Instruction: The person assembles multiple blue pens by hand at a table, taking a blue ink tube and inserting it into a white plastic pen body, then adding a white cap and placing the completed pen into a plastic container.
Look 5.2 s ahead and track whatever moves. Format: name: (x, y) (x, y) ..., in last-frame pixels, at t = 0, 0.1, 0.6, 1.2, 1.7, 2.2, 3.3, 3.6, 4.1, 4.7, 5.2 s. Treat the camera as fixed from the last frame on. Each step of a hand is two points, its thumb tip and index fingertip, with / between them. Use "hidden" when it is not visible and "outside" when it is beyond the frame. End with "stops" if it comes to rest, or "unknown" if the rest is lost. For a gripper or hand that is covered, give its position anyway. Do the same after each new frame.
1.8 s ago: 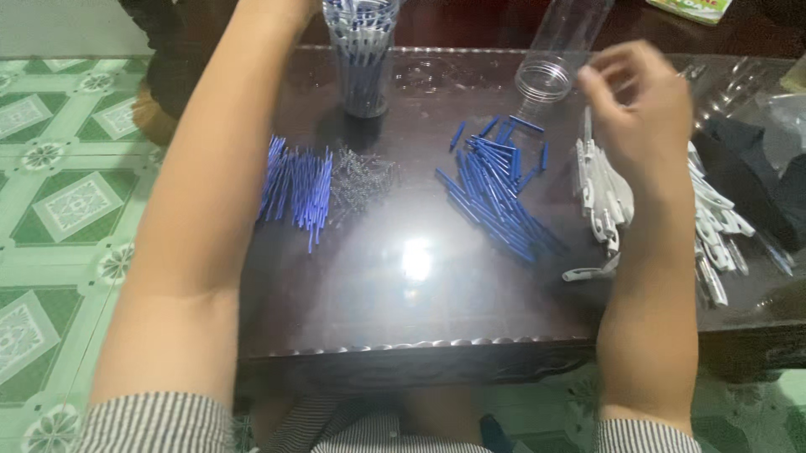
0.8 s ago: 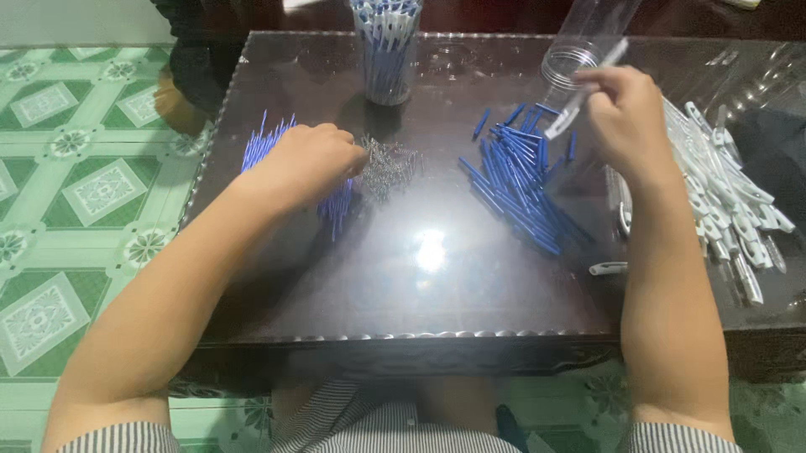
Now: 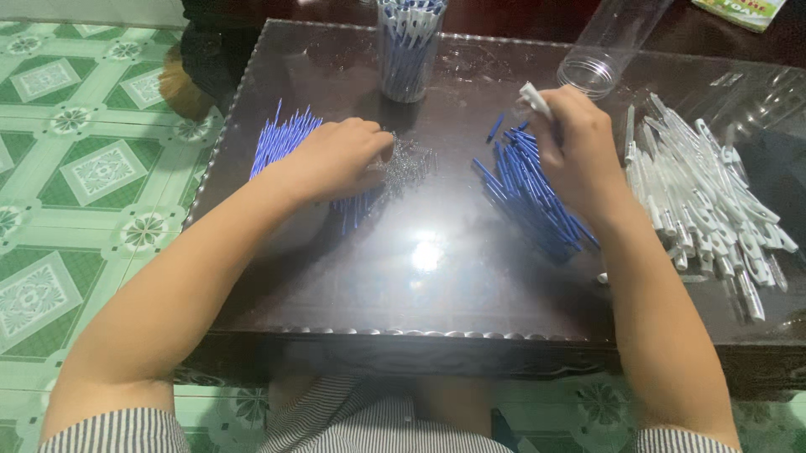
white and clear pen body: (539, 104) (531, 118) (492, 154) (471, 176) (471, 176) (470, 179) (465, 171) (466, 178) (485, 178) (503, 178) (485, 159)
left hand: (375, 174)/(376, 161) (373, 171)/(379, 161) (389, 145)/(387, 144) (391, 152)/(395, 154) (383, 160)/(382, 156) (378, 180)/(391, 173) (426, 174)/(438, 171) (432, 171)/(439, 169) (381, 110)/(354, 117) (260, 133)/(252, 133) (270, 109)/(267, 112)
right hand: (530, 115)/(524, 107) (515, 128)/(515, 111) (480, 155)/(471, 144) (459, 179)/(446, 168) (460, 182)/(448, 168) (459, 183)/(446, 174) (463, 177)/(440, 162) (463, 182)/(439, 148) (481, 147)/(460, 111) (491, 144)/(475, 103) (470, 160)/(455, 141)

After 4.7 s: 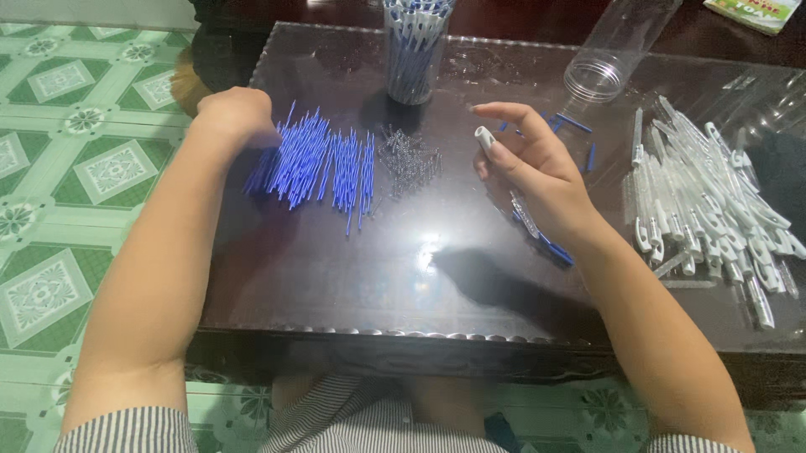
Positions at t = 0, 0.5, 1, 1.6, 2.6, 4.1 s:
white and clear pen body: (506, 180) (489, 161) (491, 160) (487, 167) (482, 165) (545, 125)
thin blue ink tube: hidden hidden (286, 115) (284, 113) hidden (487, 105)
left hand: (267, 133)/(259, 133) (276, 110)/(274, 113) (278, 123)/(277, 131) (269, 119)/(284, 141) (469, 165)/(477, 168) (435, 104)/(436, 78)
right hand: (493, 146)/(478, 105) (473, 161)/(458, 143) (472, 166)/(459, 146) (473, 171)/(458, 160) (483, 177)/(456, 173) (532, 122)/(515, 108)

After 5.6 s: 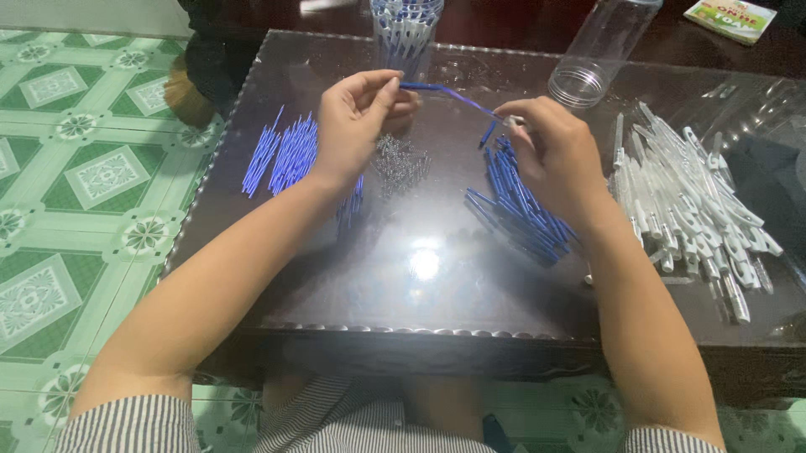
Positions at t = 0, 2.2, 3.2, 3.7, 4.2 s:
white and clear pen body: hidden hidden hidden (531, 110) (479, 138)
right hand: (512, 129)/(498, 117) (586, 119)/(583, 119) (620, 147)/(628, 129) (527, 114)/(539, 98) (485, 151)/(466, 134)

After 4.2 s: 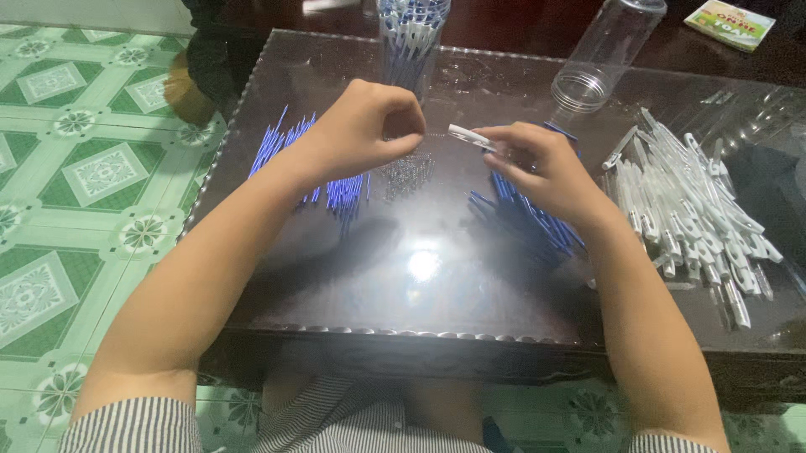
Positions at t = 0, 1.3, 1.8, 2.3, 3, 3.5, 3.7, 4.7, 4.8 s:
white and clear pen body: (485, 142) (489, 135) (489, 137) (482, 153) (478, 161) (476, 163) (477, 168) (468, 168) (470, 165)
thin blue ink tube: hidden hidden hidden hidden hidden hidden (306, 87) (415, 114) (417, 120)
left hand: (413, 141)/(417, 144) (339, 161)/(323, 154) (335, 160)/(323, 158) (337, 152)/(318, 147) (275, 145)/(269, 144) (285, 147)/(264, 149) (307, 117)/(280, 127) (416, 114)/(409, 123) (415, 117)/(408, 127)
right hand: (491, 155)/(472, 139) (486, 159)/(490, 135) (485, 160)/(478, 133) (477, 154)/(464, 153) (473, 162)/(463, 165) (471, 167)/(462, 168) (469, 173)/(465, 168) (469, 169)/(444, 151) (475, 167)/(444, 148)

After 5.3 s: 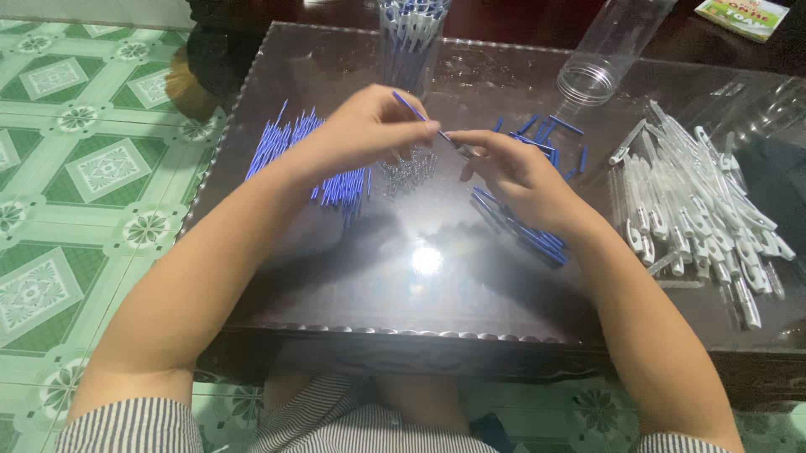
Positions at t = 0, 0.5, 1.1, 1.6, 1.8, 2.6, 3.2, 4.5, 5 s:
white and clear pen body: (477, 160) (501, 149) (495, 154) (500, 154) (503, 150) (526, 130) (513, 147) (494, 151) (478, 156)
thin blue ink tube: (428, 123) (455, 116) (444, 128) (451, 127) (452, 127) (494, 116) (479, 135) hidden hidden
left hand: (436, 128)/(429, 139) (485, 436)/(480, 436) (450, 437)/(450, 436) (421, 156)/(424, 93) (428, 112)/(417, 118) (464, 215)/(473, 215) (432, 145)/(440, 138) (433, 154)/(444, 146) (444, 154)/(448, 154)
right hand: (486, 166)/(450, 138) (496, 143)/(473, 127) (494, 155)/(467, 141) (492, 156)/(472, 141) (504, 160)/(472, 131) (523, 136)/(501, 114) (503, 151)/(482, 129) (487, 161)/(468, 115) (473, 163)/(466, 118)

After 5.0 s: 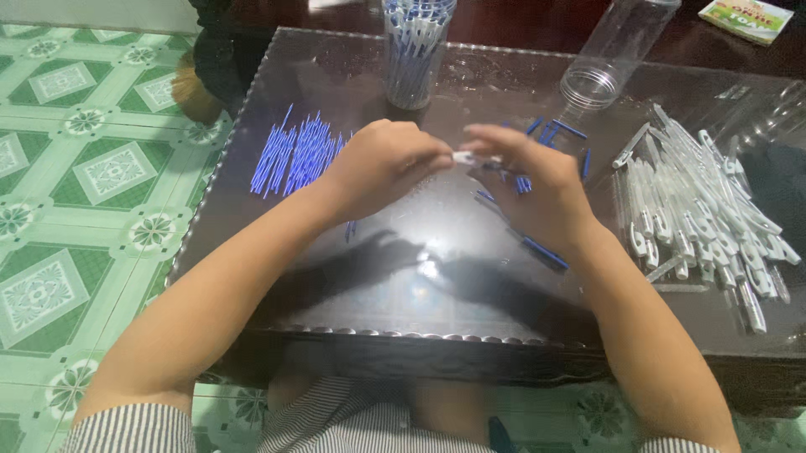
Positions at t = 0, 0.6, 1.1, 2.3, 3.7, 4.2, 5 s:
white and clear pen body: hidden hidden hidden (509, 205) (470, 179) (467, 185) (493, 184)
left hand: (447, 158)/(451, 158) outside/(320, 4) unknown
right hand: (476, 167)/(470, 122) (606, 118)/(631, 62) (639, 114)/(637, 97) (507, 184)/(491, 200) (460, 189)/(446, 167) (451, 191)/(437, 171) (481, 155)/(465, 118)

